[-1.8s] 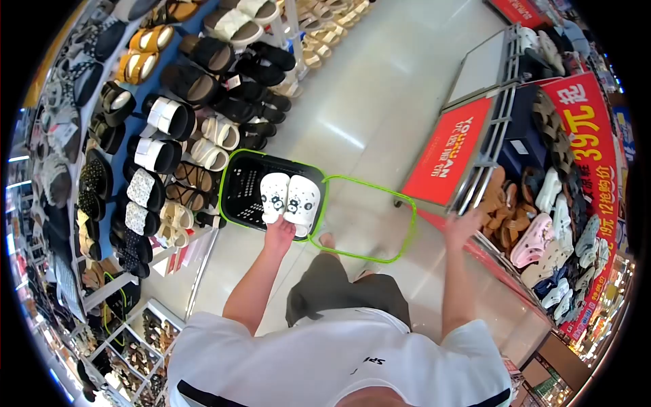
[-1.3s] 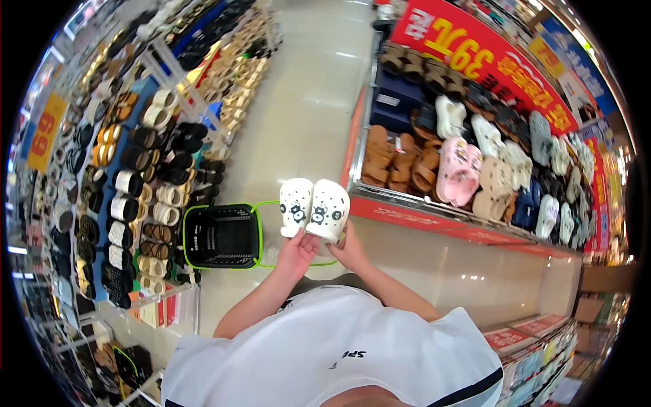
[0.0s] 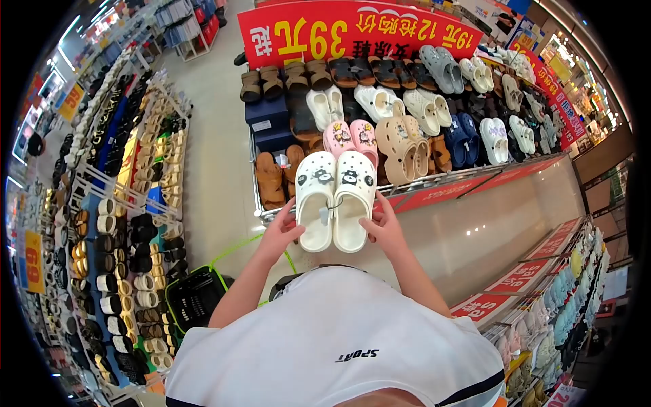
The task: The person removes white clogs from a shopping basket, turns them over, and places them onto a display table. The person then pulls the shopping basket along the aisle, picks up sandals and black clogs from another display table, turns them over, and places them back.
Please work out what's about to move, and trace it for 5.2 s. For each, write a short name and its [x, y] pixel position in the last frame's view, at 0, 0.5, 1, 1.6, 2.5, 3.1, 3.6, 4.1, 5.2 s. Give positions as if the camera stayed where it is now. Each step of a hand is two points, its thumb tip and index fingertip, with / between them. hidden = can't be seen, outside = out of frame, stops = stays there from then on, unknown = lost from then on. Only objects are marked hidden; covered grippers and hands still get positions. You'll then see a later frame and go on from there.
pair of white clogs with black bear charms: [335, 199] [298, 174] [314, 153] [389, 128] [318, 140] [332, 149] [337, 140] [352, 141] [333, 150]
left hand: [304, 229]/[295, 200] [272, 206]/[263, 178] [293, 179]/[281, 159] [382, 138]/[378, 118] [286, 167]/[280, 161] [300, 168]/[288, 154] [304, 152]/[300, 152] [335, 155]/[327, 142] [299, 161]/[299, 161]
right hand: [362, 220]/[377, 193] [326, 193]/[337, 165] [343, 163]/[348, 140] [409, 146]/[396, 135] [364, 153]/[360, 115] [371, 145]/[369, 121] [371, 137]/[369, 136] [380, 141]/[372, 143] [369, 150]/[365, 145]

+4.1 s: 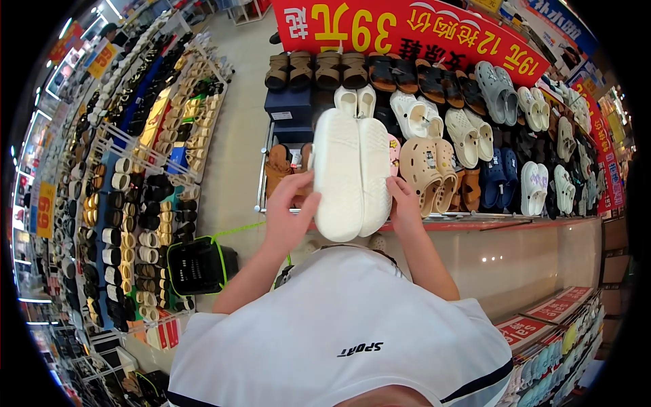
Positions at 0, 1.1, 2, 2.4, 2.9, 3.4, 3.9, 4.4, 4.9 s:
pair of white clogs with black bear charms: [351, 175] [329, 178] [346, 164] [353, 152] [343, 154] [345, 171] [337, 197] [304, 198] [343, 162]
left hand: [317, 195]/[313, 175] [287, 183]/[291, 179] [300, 179]/[299, 166] [299, 179]/[297, 158] [314, 193]/[297, 161] [307, 196]/[286, 157] [276, 170]/[290, 156] [280, 148]/[307, 150] [308, 203]/[295, 167]
right hand: [390, 178]/[381, 176] [370, 188]/[370, 178] [386, 182]/[385, 169] [392, 178]/[391, 166] [382, 189]/[393, 159] [377, 197]/[392, 161] [376, 187]/[382, 168] [368, 201]/[361, 190] [385, 194]/[394, 163]

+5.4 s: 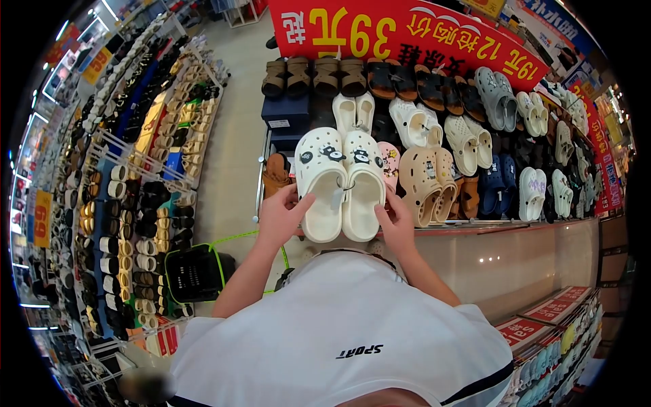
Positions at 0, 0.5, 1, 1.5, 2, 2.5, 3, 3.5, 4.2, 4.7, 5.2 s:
pair of white clogs with black bear charms: [341, 183] [323, 193] [330, 194] [305, 207] [285, 184] [286, 191] stops
left hand: [312, 198]/[305, 186] [286, 189]/[295, 203] [302, 198]/[295, 207] [284, 222]/[277, 211] [264, 202]/[259, 194] [269, 213]/[263, 201] [263, 235]/[253, 231] [301, 312]/[302, 317] [287, 302]/[287, 303] [286, 283]/[279, 276] [291, 300]/[290, 302]
right hand: [377, 208]/[382, 185] [368, 201]/[366, 180] [371, 205]/[370, 189] [328, 233]/[337, 209] [303, 207]/[312, 184] [303, 216]/[313, 193] [336, 247]/[338, 236] [353, 258]/[354, 254] [376, 259]/[381, 256] [377, 316]/[384, 314] [377, 296]/[380, 294]

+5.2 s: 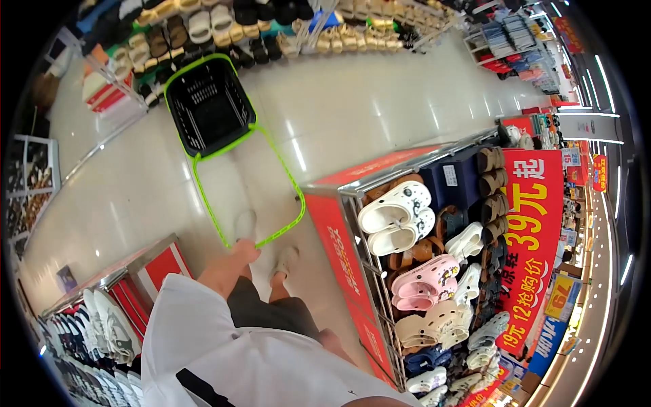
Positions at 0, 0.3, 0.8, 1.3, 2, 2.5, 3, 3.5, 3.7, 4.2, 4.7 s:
black wheeled shopping basket with green handle: [210, 106] [212, 128] [228, 176] [232, 170] [291, 148] [308, 127] [329, 106] [337, 91] [339, 80] [340, 74] [354, 77]
left hand: [258, 252]/[252, 248] [253, 276]/[246, 272] [270, 317]/[258, 308] [244, 318]/[238, 312] [200, 233]/[197, 230] [202, 179]/[198, 177] [235, 113]/[231, 112] [245, 55]/[244, 55] [244, 40]/[243, 42] [248, 42]/[248, 42] [266, 36]/[264, 38]
right hand: [319, 335]/[319, 333] [328, 319]/[331, 315] [315, 299]/[309, 286] [290, 300]/[293, 294] [239, 263]/[254, 260] [235, 221]/[255, 217] [257, 161]/[270, 171] [252, 111]/[254, 117] [251, 91]/[253, 99] [258, 77]/[260, 84] [269, 75]/[272, 82]

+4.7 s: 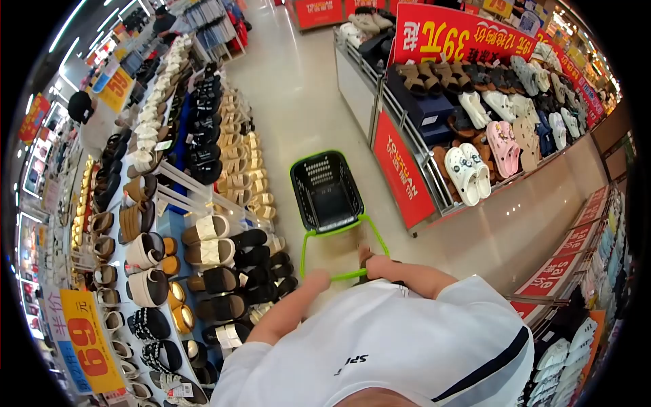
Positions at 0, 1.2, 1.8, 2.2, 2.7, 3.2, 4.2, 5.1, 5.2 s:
black wheeled shopping basket with green handle: [327, 192] [328, 119] [301, 87] [299, 78] [305, 66] [306, 55] [298, 36] [319, 29] [321, 28]
left hand: [325, 281]/[323, 282] [340, 191]/[332, 196] [305, 130]/[299, 135] [299, 127]/[294, 131] [292, 109]/[291, 111] [299, 97]/[297, 101] [269, 63]/[267, 64] [279, 45]/[277, 46] [283, 44]/[281, 44]
right hand: [371, 276]/[373, 273] [371, 192]/[373, 194] [334, 138]/[339, 135] [321, 127]/[328, 127] [322, 112]/[326, 116] [321, 86]/[330, 90] [280, 63]/[289, 69] [290, 53]/[294, 59] [293, 50]/[298, 55]

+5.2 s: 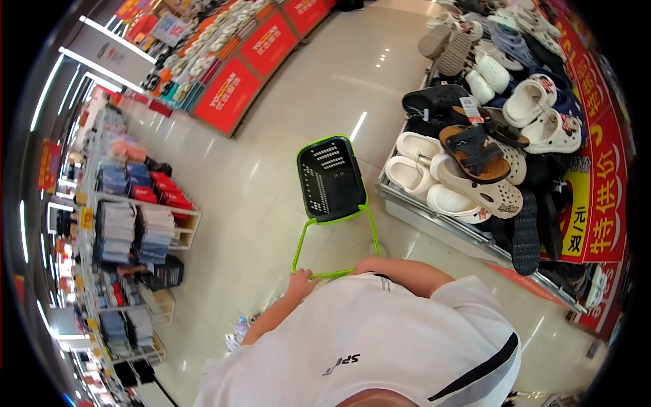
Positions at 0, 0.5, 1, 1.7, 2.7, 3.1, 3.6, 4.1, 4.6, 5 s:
black wheeled shopping basket with green handle: [332, 180] [333, 158] [321, 143] [322, 124] [354, 81] [354, 69] [367, 58] [371, 53] stops
left hand: [320, 280]/[310, 275] [290, 241]/[283, 237] [259, 204]/[256, 197] [251, 177]/[250, 172] [285, 122]/[284, 122] [287, 98]/[287, 100] [308, 90]/[312, 88] [311, 94]/[315, 94] [301, 104]/[304, 105] [317, 113]/[321, 114]
right hand: [351, 279]/[359, 274] [316, 247]/[331, 247] [278, 218]/[292, 222] [272, 195]/[282, 195] [315, 140]/[323, 139] [321, 111]/[330, 108] [324, 125]/[328, 133] [314, 136]/[317, 145] [332, 152]/[334, 159] [351, 169]/[354, 176]

